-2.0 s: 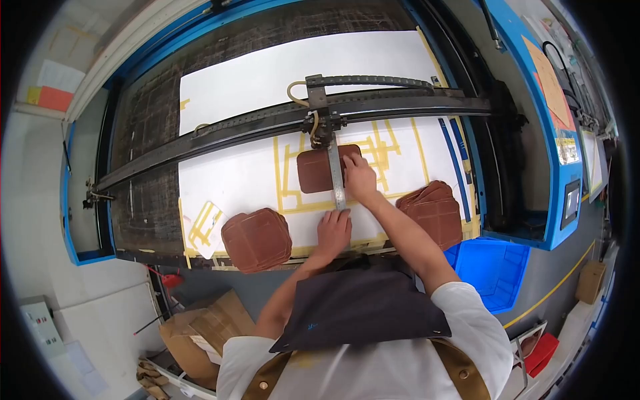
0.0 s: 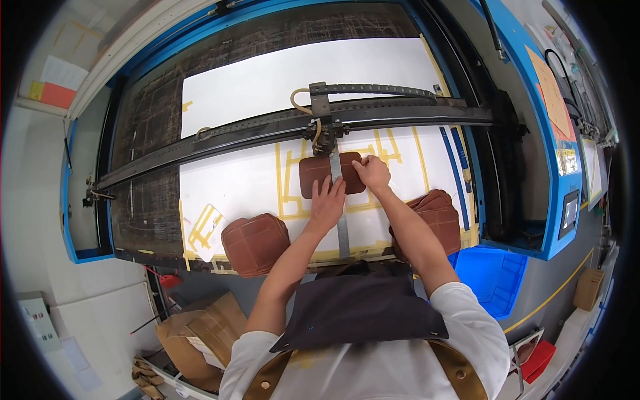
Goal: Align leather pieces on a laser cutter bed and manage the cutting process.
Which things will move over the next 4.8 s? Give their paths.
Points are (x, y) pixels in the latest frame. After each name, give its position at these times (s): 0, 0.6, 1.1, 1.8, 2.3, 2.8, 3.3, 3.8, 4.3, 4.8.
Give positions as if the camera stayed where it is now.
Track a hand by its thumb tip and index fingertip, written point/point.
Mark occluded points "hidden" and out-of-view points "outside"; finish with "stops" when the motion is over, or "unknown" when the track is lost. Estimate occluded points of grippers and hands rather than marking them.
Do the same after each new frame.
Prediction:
steel ruler: (340, 203) (340, 203) (339, 202) (349, 195) (385, 197) stops
left hand: (343, 197)/(343, 184) (343, 222)/(340, 206) (338, 229)/(336, 221) (338, 224)/(337, 219) (334, 241)/(337, 234) stops
right hand: (356, 165)/(364, 167) (362, 185)/(370, 176) (348, 222)/(350, 216) (354, 224)/(355, 221) (429, 217)/(436, 205) (575, 228)/(574, 225) (535, 234)/(533, 232) (457, 225)/(456, 230) (458, 222)/(457, 229) (449, 219)/(453, 215)

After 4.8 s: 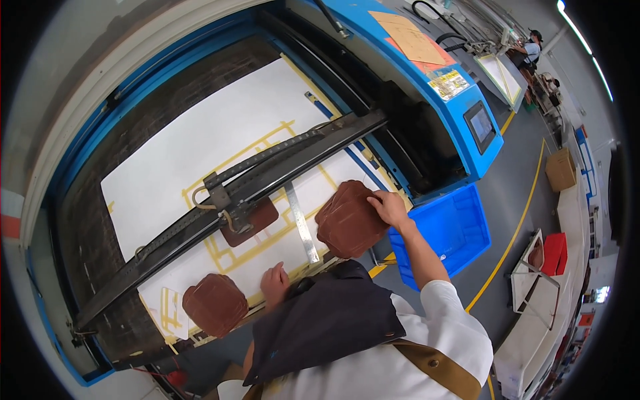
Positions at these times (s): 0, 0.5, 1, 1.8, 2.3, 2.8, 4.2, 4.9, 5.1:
brown leather piece: (352, 221) (340, 227) (340, 222) stops
left hand: (282, 271)/(281, 264) (285, 268)/(285, 262) (285, 268)/(285, 262) (286, 267)/(286, 262) (286, 268)/(285, 262) (286, 268)/(286, 262) (237, 238)/(221, 233) (238, 231)/(221, 229) (239, 231)/(220, 229)
right hand: (370, 201)/(373, 196) (357, 196)/(352, 197) (355, 198)/(355, 202) stops

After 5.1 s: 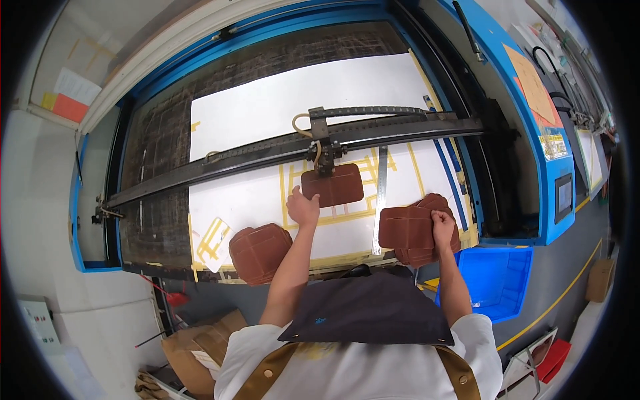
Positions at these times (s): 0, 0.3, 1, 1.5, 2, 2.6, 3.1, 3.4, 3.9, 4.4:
brown leather piece: (332, 185) (334, 186) (262, 251) stops
brown leather piece: (412, 228) (412, 227) (408, 226) (349, 215) (333, 191) stops
left hand: (314, 196)/(296, 187) (317, 190)/(311, 188) (255, 262)/(243, 256) (312, 215)/(321, 206) (306, 185)/(301, 181) (309, 200)/(297, 181) (329, 204)/(328, 192) (336, 201)/(333, 184) (328, 202)/(316, 184) (345, 222)/(341, 204)
right hand: (433, 211)/(433, 213) (437, 212)/(436, 212) (417, 215)/(417, 212) (366, 187)/(366, 192) (349, 173)/(355, 175) (355, 191)/(359, 179) (359, 190)/(362, 174) (345, 189)/(342, 173) (341, 195)/(340, 174) (371, 203)/(370, 187)

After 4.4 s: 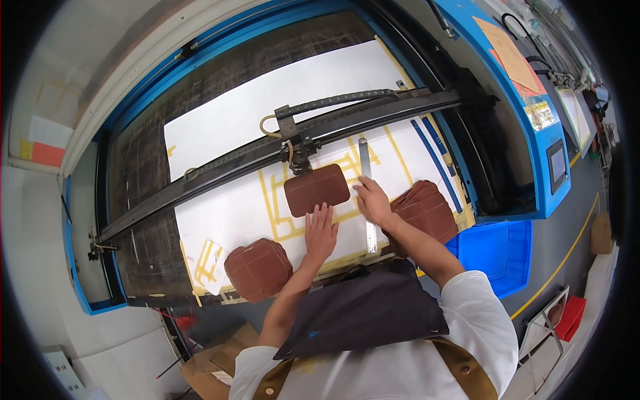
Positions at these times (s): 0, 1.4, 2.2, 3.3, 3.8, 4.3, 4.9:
steel ruler: (368, 195) (325, 206) (327, 209) (326, 209) (326, 206) (323, 206) (376, 189)
left hand: (336, 223)/(328, 206) (327, 241)/(327, 229) (317, 208)/(327, 194) (319, 238)/(320, 224) (327, 238)/(325, 231) (327, 234)/(327, 228) (327, 246)/(328, 239)
right hand: (358, 200)/(355, 184) (330, 214)/(330, 196) (333, 209)/(332, 195) (351, 210)/(349, 200) (342, 233)/(343, 222) (332, 236)/(337, 227) (385, 221)/(387, 207)

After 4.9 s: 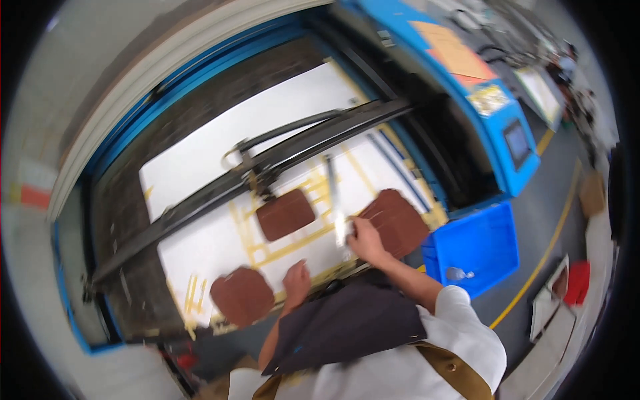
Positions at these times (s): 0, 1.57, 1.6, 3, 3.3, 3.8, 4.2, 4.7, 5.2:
brown leather piece: (394, 225) (394, 225) (394, 225) (381, 230) stops
right hand: (351, 233)/(351, 219) (420, 222)/(421, 222) (420, 222)/(421, 222) (393, 213)/(395, 216) (397, 210)/(397, 214) stops

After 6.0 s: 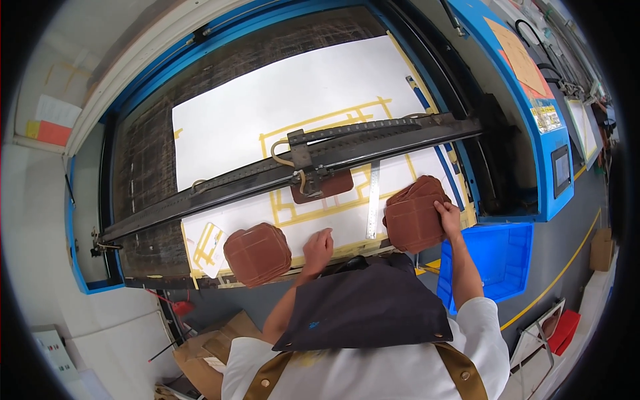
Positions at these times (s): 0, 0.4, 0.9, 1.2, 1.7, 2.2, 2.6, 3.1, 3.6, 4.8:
brown leather piece: (323, 185) (323, 185) (323, 185) (323, 185) (320, 178) (289, 205) (251, 252) stops
brown leather piece: (415, 217) (415, 217) (415, 217) (415, 217) (415, 217) (417, 219) (420, 220) (350, 216) (322, 193) (323, 181)
left hand: (329, 236)/(330, 230) (328, 235)/(329, 230) (303, 218)/(297, 210) (298, 205)/(288, 197) (303, 196)/(285, 185) (284, 213)/(277, 201) (233, 285)/(217, 281) (298, 216)/(320, 205) (303, 196)/(305, 194) (301, 189)/(289, 177)
right hand: (436, 202)/(435, 209) (436, 202)/(434, 208) (436, 202)/(434, 208) (435, 202)/(434, 208) (436, 202)/(434, 210) (439, 203)/(440, 213) (439, 201)/(439, 209) (364, 200)/(368, 204) (343, 180)/(349, 183) (346, 173)/(349, 169)

